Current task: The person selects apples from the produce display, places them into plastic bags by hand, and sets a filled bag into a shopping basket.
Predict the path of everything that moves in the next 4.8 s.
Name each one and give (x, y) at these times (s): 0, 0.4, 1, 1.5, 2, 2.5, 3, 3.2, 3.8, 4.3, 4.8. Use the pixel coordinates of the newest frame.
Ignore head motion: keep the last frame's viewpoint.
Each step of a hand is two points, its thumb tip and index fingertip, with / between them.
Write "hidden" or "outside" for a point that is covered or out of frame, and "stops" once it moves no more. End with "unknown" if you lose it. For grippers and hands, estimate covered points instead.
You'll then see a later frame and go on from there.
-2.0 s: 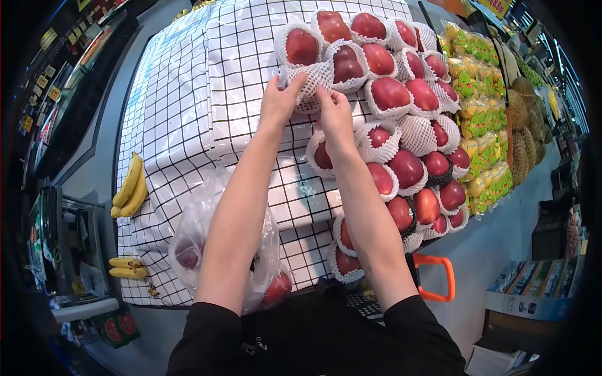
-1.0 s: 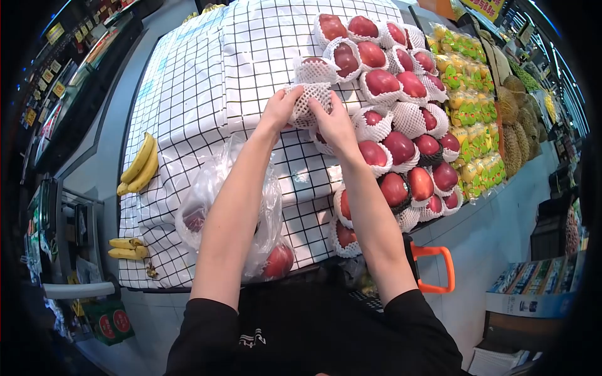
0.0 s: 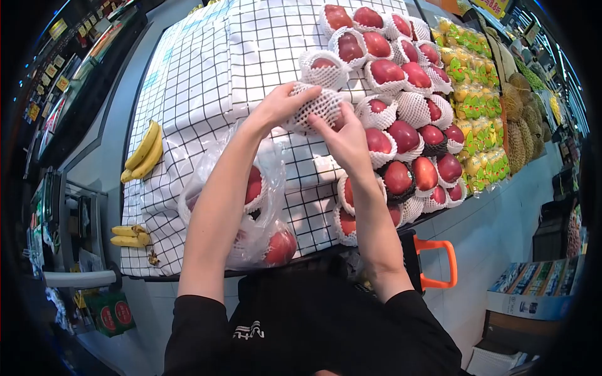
red apple in white foam net: (314, 110) (253, 137) (270, 177) (254, 162) (220, 184) (238, 232) (249, 231) (259, 226) (257, 223) (261, 220) (259, 217)
clear plastic bag of apples: (246, 205) (246, 205) (246, 205) (239, 212) (217, 230) (217, 225) (215, 217) (220, 216) (227, 210) (233, 205) (226, 194)
left hand: (322, 91)/(315, 95) (251, 115)/(262, 111) (223, 189)/(215, 149) (205, 213)/(190, 206) (153, 217)/(164, 227) (149, 219)/(163, 225) (138, 223)/(155, 228) (148, 222)/(164, 228) (138, 219)/(152, 234) (139, 218)/(154, 235) (138, 214)/(159, 230)
right hand: (313, 118)/(324, 102) (271, 166)/(310, 85) (273, 191)/(284, 130) (244, 177)/(266, 128) (221, 206)/(213, 153) (242, 249)/(227, 213) (255, 244)/(245, 211) (263, 238)/(255, 208) (241, 206)/(262, 195) (278, 166)/(284, 185) (251, 109)/(249, 130)

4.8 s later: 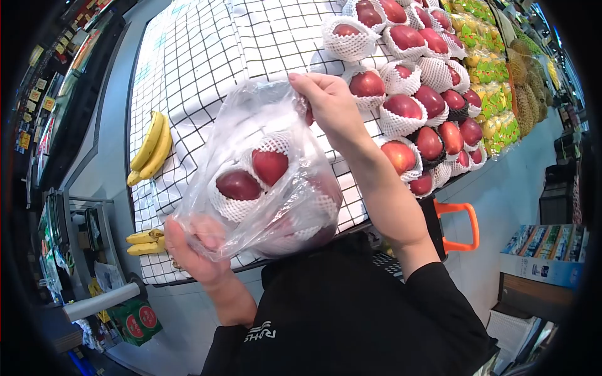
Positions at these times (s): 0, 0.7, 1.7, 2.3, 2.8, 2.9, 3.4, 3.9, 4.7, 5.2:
red apple in white foam net: (315, 199) (325, 196) (332, 194) hidden hidden hidden hidden hidden hidden hidden
red apple in white foam net: (348, 39) (348, 39) (349, 40) (352, 41) (346, 36) (345, 37) (350, 37) (350, 38) (329, 45) (293, 157)
clear plastic bag of apples: (263, 179) (274, 175) (286, 199) stops
left hand: (164, 224)/(194, 237) (192, 203)/(208, 209) (355, 55)/(324, 27) (372, 51)/(333, 19) (361, 41)/(321, 17) (363, 41)/(319, 18) (372, 47)/(326, 15) (373, 56)/(333, 9) (278, 9)/(330, 23) (246, 174)/(278, 112)
right hand: (292, 76)/(291, 101) (338, 112)/(332, 136) (382, 41)/(365, 45) (372, 56)/(371, 54) (370, 48)/(366, 42) (368, 50)/(363, 44) (370, 54)/(365, 48) (362, 61)/(359, 39) (332, 76)/(365, 4) (326, 170)/(322, 101)

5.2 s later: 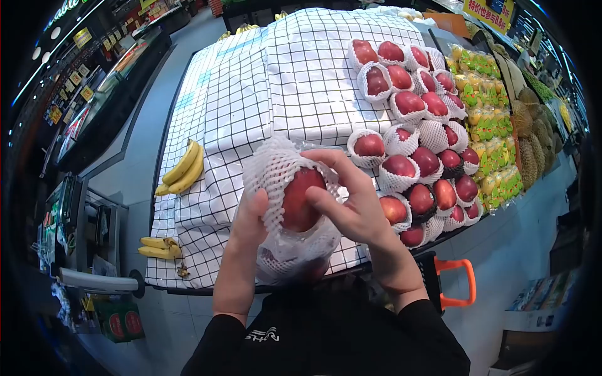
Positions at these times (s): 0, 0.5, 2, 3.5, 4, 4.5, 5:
red apple in white foam net: (290, 191) (271, 194) (299, 194) (295, 229) stops
clear plastic bag of apples: (293, 252) (293, 252) (295, 229) (288, 225) (283, 225) (293, 223) (294, 225)
left hand: (257, 192)/(286, 161) (220, 178)/(263, 160) (270, 242)/(267, 238) (236, 240)/(213, 206) (227, 246)/(181, 192) (268, 199)/(268, 173) (257, 183)/(262, 181)
right hand: (305, 198)/(310, 157) (299, 174)/(297, 167) (301, 214)/(299, 160) (340, 207)/(356, 174) (323, 225)/(327, 188) (343, 182)/(339, 181) (332, 215)/(343, 177)

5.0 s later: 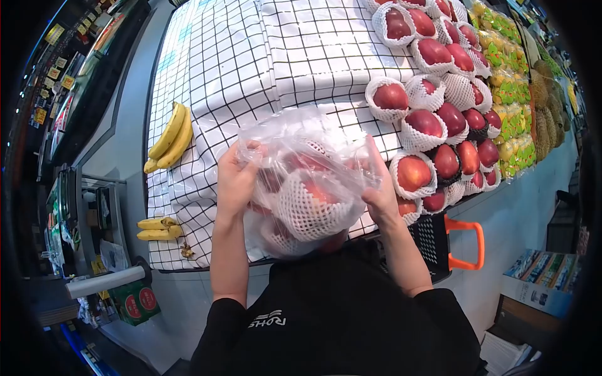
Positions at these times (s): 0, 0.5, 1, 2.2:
red apple in white foam net: (315, 202) (315, 205) (315, 205) (316, 218)
clear plastic bag of apples: (303, 186) (302, 193) (301, 195) (296, 202)
left hand: (260, 150)/(266, 146) (240, 140)/(246, 130) (238, 139)/(250, 141) (199, 152)/(219, 158)
right hand: (361, 190)/(367, 136) (350, 161)/(345, 154) (341, 159)/(339, 142) (346, 142)/(335, 155)

